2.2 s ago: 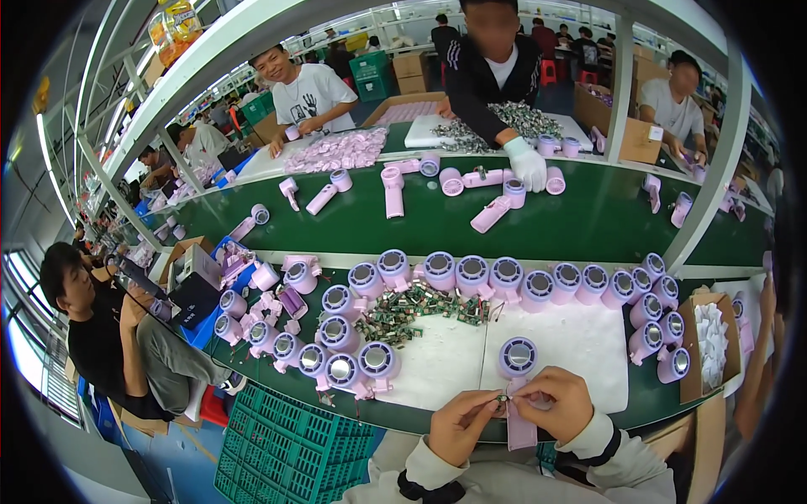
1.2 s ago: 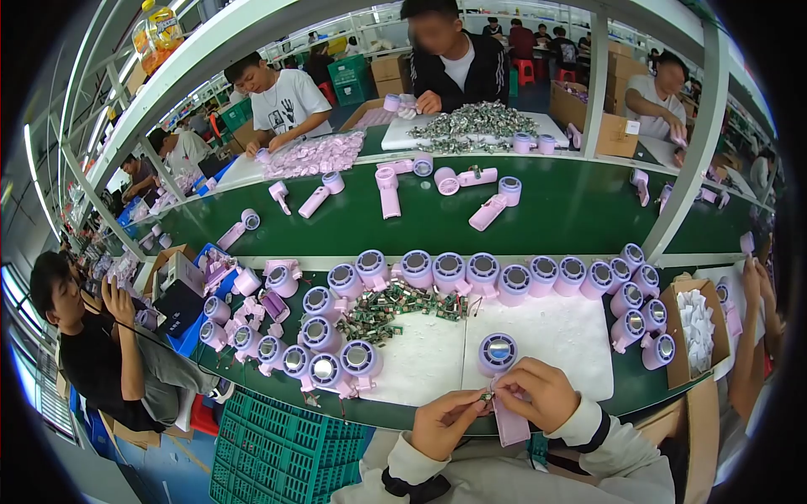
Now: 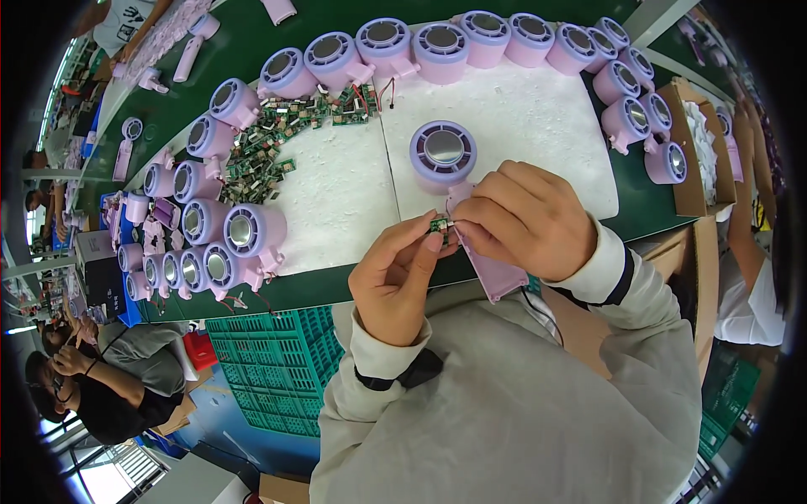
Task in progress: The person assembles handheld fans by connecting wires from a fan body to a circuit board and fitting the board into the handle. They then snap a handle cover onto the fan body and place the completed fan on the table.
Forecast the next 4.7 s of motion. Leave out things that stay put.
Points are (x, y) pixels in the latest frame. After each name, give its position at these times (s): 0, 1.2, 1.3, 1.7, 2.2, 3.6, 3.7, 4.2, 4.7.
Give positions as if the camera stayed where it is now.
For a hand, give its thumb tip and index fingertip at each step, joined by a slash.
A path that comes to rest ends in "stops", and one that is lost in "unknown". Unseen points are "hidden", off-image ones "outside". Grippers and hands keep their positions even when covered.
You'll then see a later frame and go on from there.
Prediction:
pink handheld fan body: (464, 208) (468, 217) (468, 217) (458, 213) (581, 59) (600, 3) stops
pink handheld fan body: outside outside outside outside outside outside outside (471, 189) (450, 182)
small green circuit board: (440, 226) (443, 230) (447, 228) (451, 222) (550, 19) hidden hidden hidden hidden
small green circuit board: hidden hidden hidden hidden hidden hidden hidden (413, 226) (427, 281)
left hand: (434, 245)/(433, 214) (436, 248)/(432, 221) (439, 248)/(438, 224) (441, 254)/(440, 218) (386, 150)/(356, 98) (393, 237)/(391, 214) (390, 236)/(388, 218) (407, 235)/(414, 211) (416, 279)/(426, 257)
right hand: (474, 219)/(469, 209) (469, 236)/(469, 227) (469, 239)/(466, 230) (469, 243)/(467, 223) (603, 41)/(578, 25) outside outside (500, 234)/(518, 235) (447, 217)/(441, 202)

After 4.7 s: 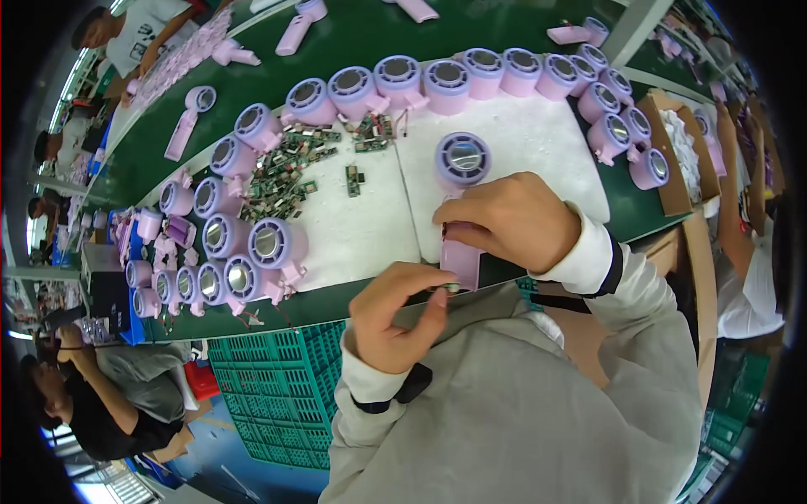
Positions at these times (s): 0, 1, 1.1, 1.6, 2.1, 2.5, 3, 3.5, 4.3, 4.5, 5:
pink handheld fan body: (462, 202) (462, 206) (464, 206) (469, 209) (470, 211) (467, 214) (471, 221) (462, 202) (467, 208) (464, 208) (470, 212)
small green circuit board: (448, 289) (419, 222) (420, 224) (432, 226) (435, 232) (437, 235) (447, 252) (431, 224) (447, 228) (447, 230) (459, 231)
left hand: (437, 287)/(447, 265) (420, 232)/(414, 207) (421, 235)/(414, 207) (429, 239)/(423, 209) (430, 244)/(427, 214) (429, 251)/(431, 221) (436, 267)/(443, 239) (432, 239)/(424, 210) (442, 242)/(437, 212) (441, 242)/(437, 214) (447, 247)/(448, 218)
right hand: (462, 231)/(456, 218) (454, 225)/(443, 214) (456, 224)/(446, 213) (459, 225)/(455, 213) (463, 230)/(458, 216) (459, 230)/(454, 216) (465, 247)/(457, 226) (463, 229)/(447, 209) (471, 225)/(463, 212) (474, 225)/(465, 213) (479, 231)/(470, 222)

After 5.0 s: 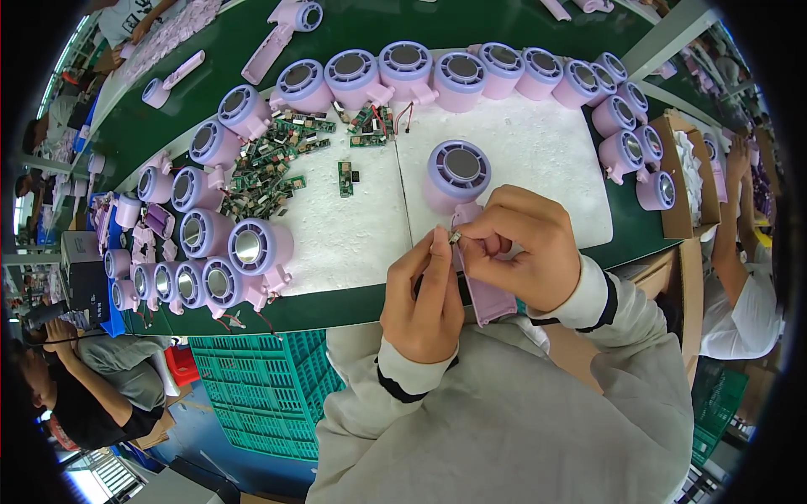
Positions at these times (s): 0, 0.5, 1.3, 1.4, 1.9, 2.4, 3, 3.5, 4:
pink handheld fan body: (470, 227) (541, 201) outside stops
pink handheld fan body: outside outside outside outside outside outside outside (555, 177) (498, 222)
small green circuit board: (453, 238) (507, 175) outside outside hidden hidden hidden hidden hidden
small green circuit board: (347, 178) (347, 178) (410, 219) (399, 224) (408, 226) (408, 227) (405, 225) (421, 234) (422, 259)
left hand: (440, 258)/(445, 230) (386, 222)/(374, 178) (400, 250)/(401, 220) (394, 251)/(393, 223) (406, 250)/(404, 224) (403, 257)/(405, 230) (403, 253)/(402, 227) (419, 252)/(418, 227) (427, 270)/(425, 243)
right hand: (476, 244)/(468, 235) (539, 175)/(530, 158) (576, 8)/(588, 5) (566, 21)/(578, 16) (609, 23)/(620, 39) (567, 23)/outside outside (588, 233)/(609, 209) (488, 276)/(489, 237)

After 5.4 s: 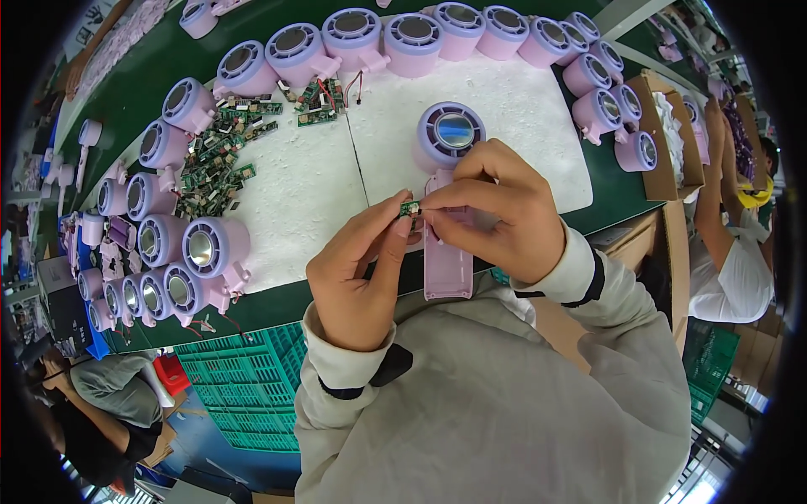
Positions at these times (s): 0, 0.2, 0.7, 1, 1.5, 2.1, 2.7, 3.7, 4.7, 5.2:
pink handheld fan body: (448, 195) (453, 200) (447, 202) (454, 203) (462, 200) (455, 199) (454, 199) outside outside outside
pink handheld fan body: outside outside outside outside outside outside outside outside outside (432, 195)
small green circuit board: (410, 209) (418, 212) (407, 202) (416, 206) (420, 205) (429, 211) (434, 206) outside hidden hidden
small green circuit board: hidden hidden hidden hidden hidden hidden hidden (314, 120) (349, 220) (366, 225)
left hand: (403, 228)/(403, 192) (411, 232)/(411, 199) (405, 224)/(396, 188) (412, 227)/(406, 194) (416, 226)/(411, 191) (418, 228)/(418, 197) (425, 233)/(420, 199) (328, 170)/(322, 127) (337, 245)/(338, 206) (363, 257)/(360, 219)
right hand: (441, 214)/(434, 196) (444, 222)/(438, 207) (458, 227)/(455, 206) (467, 251)/(463, 236) (457, 232)/(433, 221) (461, 206)/(443, 167) (457, 216)/(494, 214) outside outside (435, 293)/(439, 277)

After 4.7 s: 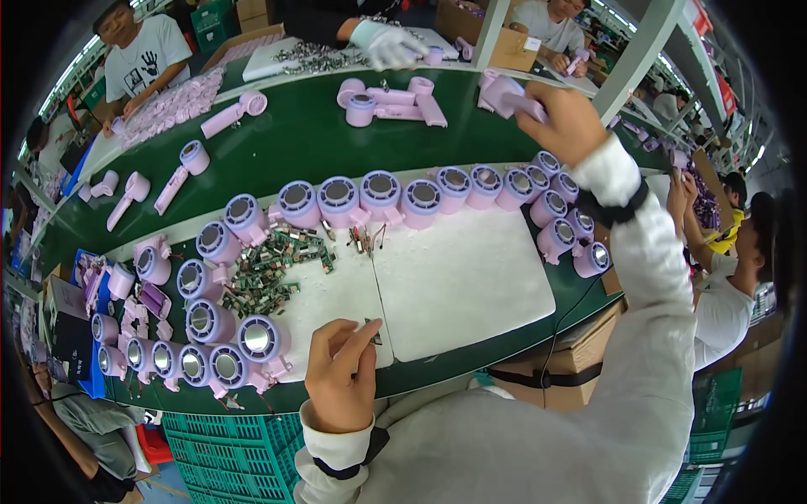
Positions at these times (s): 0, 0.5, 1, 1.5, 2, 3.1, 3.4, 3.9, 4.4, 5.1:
pink handheld fan body: (517, 102) (430, 317) (422, 313) (416, 320) (432, 323) (431, 322) (436, 333) (437, 320) stops
small green circuit board: (373, 331) (386, 336) (437, 375) (381, 354) (387, 328) (401, 330) (417, 340) (418, 332) (417, 320) (406, 328)
left hand: (362, 350)/(368, 320) (382, 359)/(382, 331) (422, 395)/(435, 372) (387, 368)/(379, 340) (389, 340)/(376, 310) (398, 350)/(393, 322) (404, 356)/(403, 329) (408, 348)/(409, 320) (410, 338)/(405, 314) (406, 343)/(400, 319)
right hand: (522, 119)/(532, 109) (436, 386)/(439, 373) (429, 350)/(403, 339) (403, 335)/(404, 328) (419, 328)/(415, 316) (424, 337)/(420, 326) (427, 342)/(428, 332) (432, 335)/(435, 326) (428, 333)/(429, 325) (430, 346)/(424, 337)

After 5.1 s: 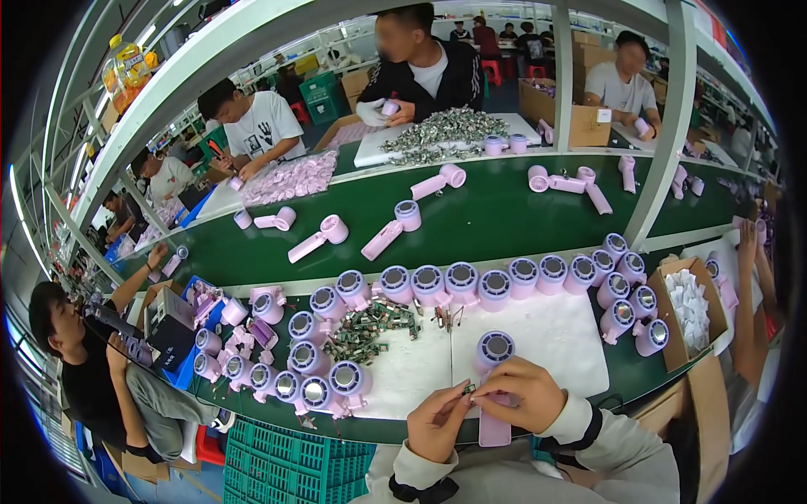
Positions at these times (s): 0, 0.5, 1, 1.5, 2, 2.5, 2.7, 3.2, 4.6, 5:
pink handheld fan body: (494, 386) (495, 376) (499, 385) (499, 392) (501, 391) (497, 386) (494, 383) (501, 384) (555, 213) hidden
small green circuit board: (469, 389) (471, 380) (479, 393) (481, 391) (480, 390) (481, 382) (481, 376) hidden hidden hidden
left hand: (467, 402)/(465, 381) (469, 392)/(468, 371) (470, 401)/(471, 384) (470, 401)/(474, 383) (470, 401)/(472, 383) (477, 396)/(474, 377) (477, 395)/(474, 376) (488, 397)/(485, 379) (437, 372)/(426, 350) (432, 362)/(428, 335)
right hand: (483, 404)/(478, 395) (491, 382)/(489, 372) (497, 392)/(495, 381) (499, 398)/(495, 389) (495, 397)/(493, 387) (491, 393)/(493, 386) (488, 387)/(492, 381) (502, 388)/(504, 383) (554, 200)/(564, 191) (495, 208)/(496, 196)

